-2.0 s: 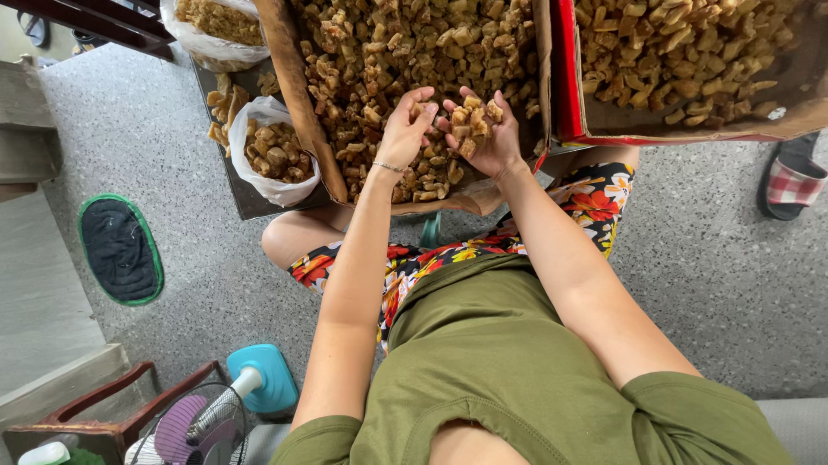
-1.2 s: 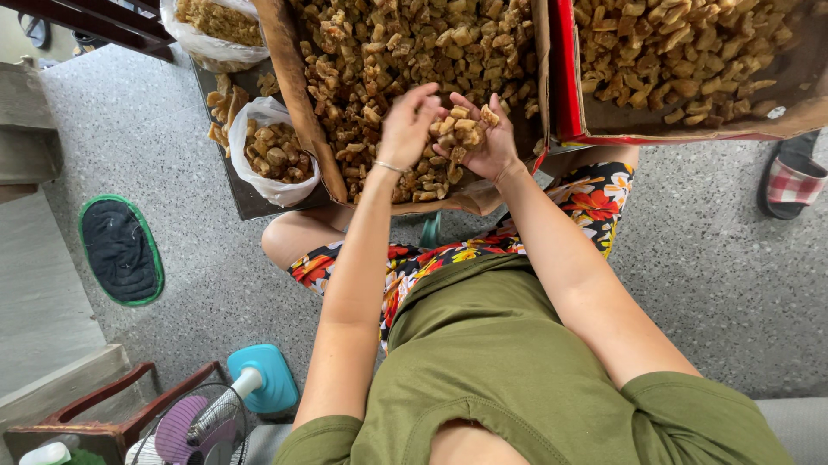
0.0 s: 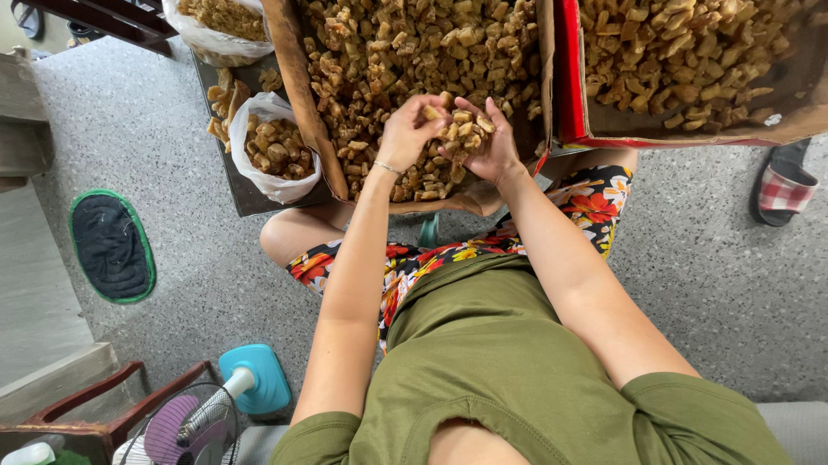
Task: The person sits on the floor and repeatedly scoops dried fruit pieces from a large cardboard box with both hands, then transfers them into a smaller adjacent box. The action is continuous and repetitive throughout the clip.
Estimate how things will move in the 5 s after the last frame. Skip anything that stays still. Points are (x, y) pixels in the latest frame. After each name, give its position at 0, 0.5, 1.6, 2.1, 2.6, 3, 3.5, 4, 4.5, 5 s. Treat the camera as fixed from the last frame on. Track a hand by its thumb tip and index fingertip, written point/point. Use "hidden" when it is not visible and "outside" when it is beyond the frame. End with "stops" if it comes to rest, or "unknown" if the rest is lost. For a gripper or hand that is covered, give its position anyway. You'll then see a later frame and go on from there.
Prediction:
left hand: (440, 123)/(439, 103) (426, 136)/(423, 109) (434, 173)/(434, 153) (439, 183)/(439, 165) (436, 180)/(438, 162) (408, 156)/(408, 138) (402, 148)/(401, 129) (397, 147)/(395, 127) (344, 86)/(320, 66) (452, 142)/(424, 98)
right hand: (493, 98)/(458, 100) (483, 108)/(465, 100) (647, 12)/outside unknown

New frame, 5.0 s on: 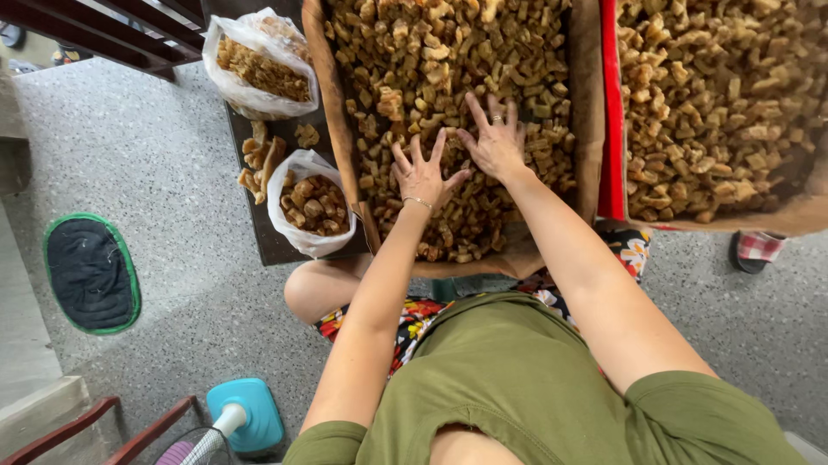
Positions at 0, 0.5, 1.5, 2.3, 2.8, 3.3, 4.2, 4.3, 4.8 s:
handful of golden-brown dried pieces: hidden hidden (518, 178) (495, 198) (507, 190) (509, 180) (501, 190) (506, 182) (529, 170)
left hand: (467, 175)/(443, 131) (451, 210)/(453, 191) (440, 182)/(441, 174) (475, 184)/(482, 164) (436, 159)/(434, 140) (445, 152)/(443, 134) (471, 169)/(476, 161) (480, 172)/(482, 160) (488, 192)/(484, 155)
right hand: (456, 134)/(470, 98) (490, 197)/(488, 173) (554, 149)/(507, 155) (513, 162)/(479, 170) (512, 162)/(495, 168) (523, 157)/(505, 156) (502, 172)/(492, 164) (515, 164)/(501, 156) (546, 145)/(530, 152)

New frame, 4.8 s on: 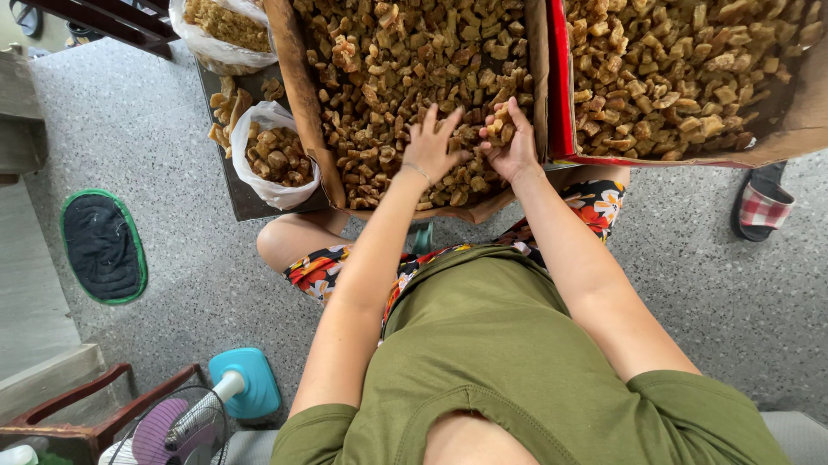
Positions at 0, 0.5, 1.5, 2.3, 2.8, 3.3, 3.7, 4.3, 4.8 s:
handful of golden-brown dried pieces: (499, 128) (489, 126) (480, 126) (474, 127) (463, 135) (464, 136) (474, 134) stops
left hand: (459, 153)/(454, 115) (422, 135)/(428, 124) (427, 155)/(426, 134) (419, 138)/(423, 122) (447, 125)/(453, 104) (423, 116)/(430, 92) (411, 133)/(406, 106) (406, 129)/(403, 121) (452, 126)/(462, 90)
right hand: (515, 99)/(500, 109) (509, 97)/(489, 95) (516, 98)/(481, 96) (504, 97)/(472, 91) (488, 101)/(453, 105) (491, 102)/(459, 104) (507, 99)/(472, 101) (507, 99)/(469, 99) (497, 100)/(464, 101)

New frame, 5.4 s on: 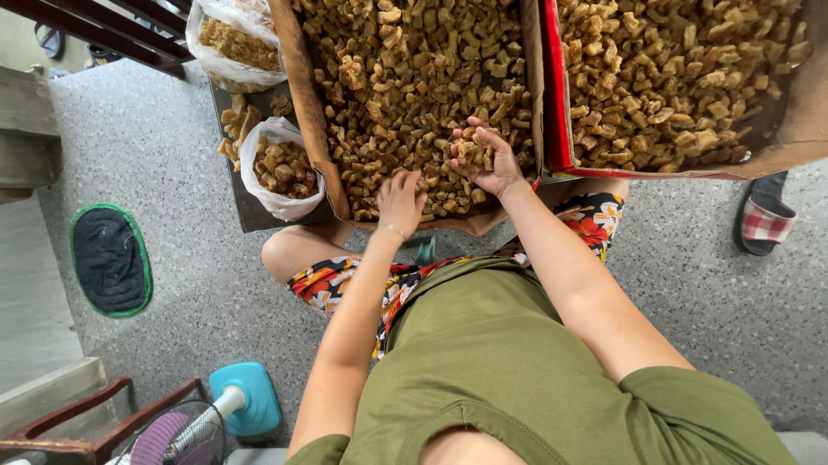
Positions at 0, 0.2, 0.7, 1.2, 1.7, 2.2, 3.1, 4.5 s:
handful of golden-brown dried pieces: (472, 152) (475, 154) (567, 77) hidden hidden hidden hidden hidden
left hand: (423, 196)/(419, 169) (438, 214)/(424, 173) (440, 211)/(415, 169) (417, 167)/(408, 147) (423, 166)/(418, 145) (443, 148)/(450, 130) (430, 127)/(431, 111) (422, 133)/(437, 129)
right hand: (480, 128)/(472, 120) (489, 125)/(474, 121) (610, 54)/(585, 47) (486, 154)/(488, 116) (452, 153)/(451, 137) (490, 123)/(455, 123) (482, 124)/(452, 128) (492, 123)/(456, 128)

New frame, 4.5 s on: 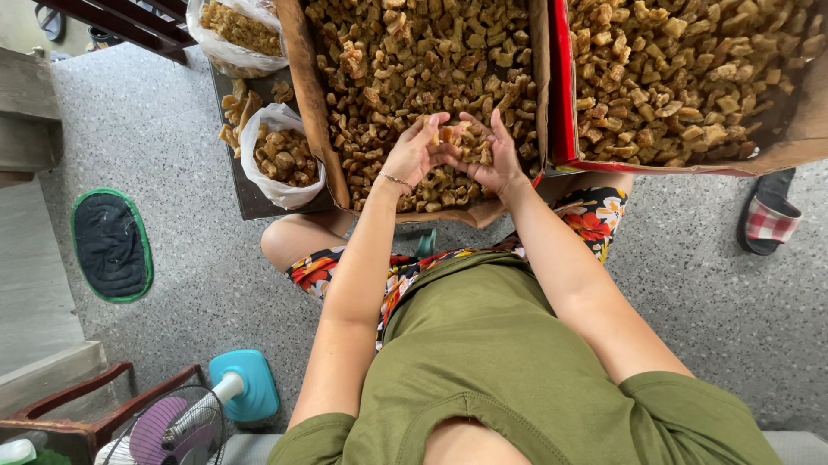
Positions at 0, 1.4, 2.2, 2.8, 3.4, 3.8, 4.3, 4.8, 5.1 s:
handful of golden-brown dried pieces: (471, 142) (487, 138) (480, 137) (487, 141) (477, 141) (469, 146) (467, 148) stops
left hand: (430, 120)/(444, 117) (427, 161)/(425, 141) (452, 136)/(461, 112) (438, 152)/(441, 133) (405, 149)/(404, 137) (424, 142)/(432, 129) (439, 159)/(449, 113) (441, 192)/(430, 155) (424, 190)/(433, 153)
right hand: (501, 112)/(464, 116) (524, 115)/(489, 109) (509, 112)/(473, 110) (515, 112)/(488, 118) (502, 113)/(476, 112) (490, 116)/(465, 116) (493, 116)/(460, 116) (474, 127)/(466, 122) (470, 134)/(465, 125)

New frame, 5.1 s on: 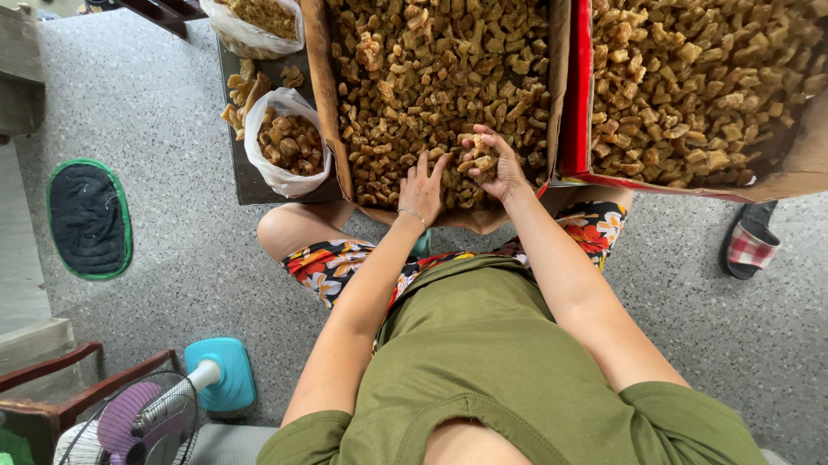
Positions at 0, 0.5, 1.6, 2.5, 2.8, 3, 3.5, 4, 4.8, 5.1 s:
handful of golden-brown dried pieces: (477, 155) (478, 159) (482, 153) (491, 150) (656, 31) hidden hidden hidden hidden hidden
left hand: (431, 188)/(443, 152) (433, 185)/(435, 159) (427, 166)/(425, 161) (458, 200)/(457, 155) (470, 199)/(456, 148) (471, 197)/(454, 157) (431, 128)/(429, 134) (476, 125)/(490, 115) (375, 132)/(353, 104) (397, 149)/(389, 127)
right hand: (484, 136)/(479, 128) (489, 134)/(477, 129) (514, 125)/(480, 121) (521, 116)/(494, 118) (724, 8)/(671, 8) outside (490, 130)/(474, 126) (523, 113)/(486, 109) (527, 120)/(496, 132) (516, 119)/(491, 122)

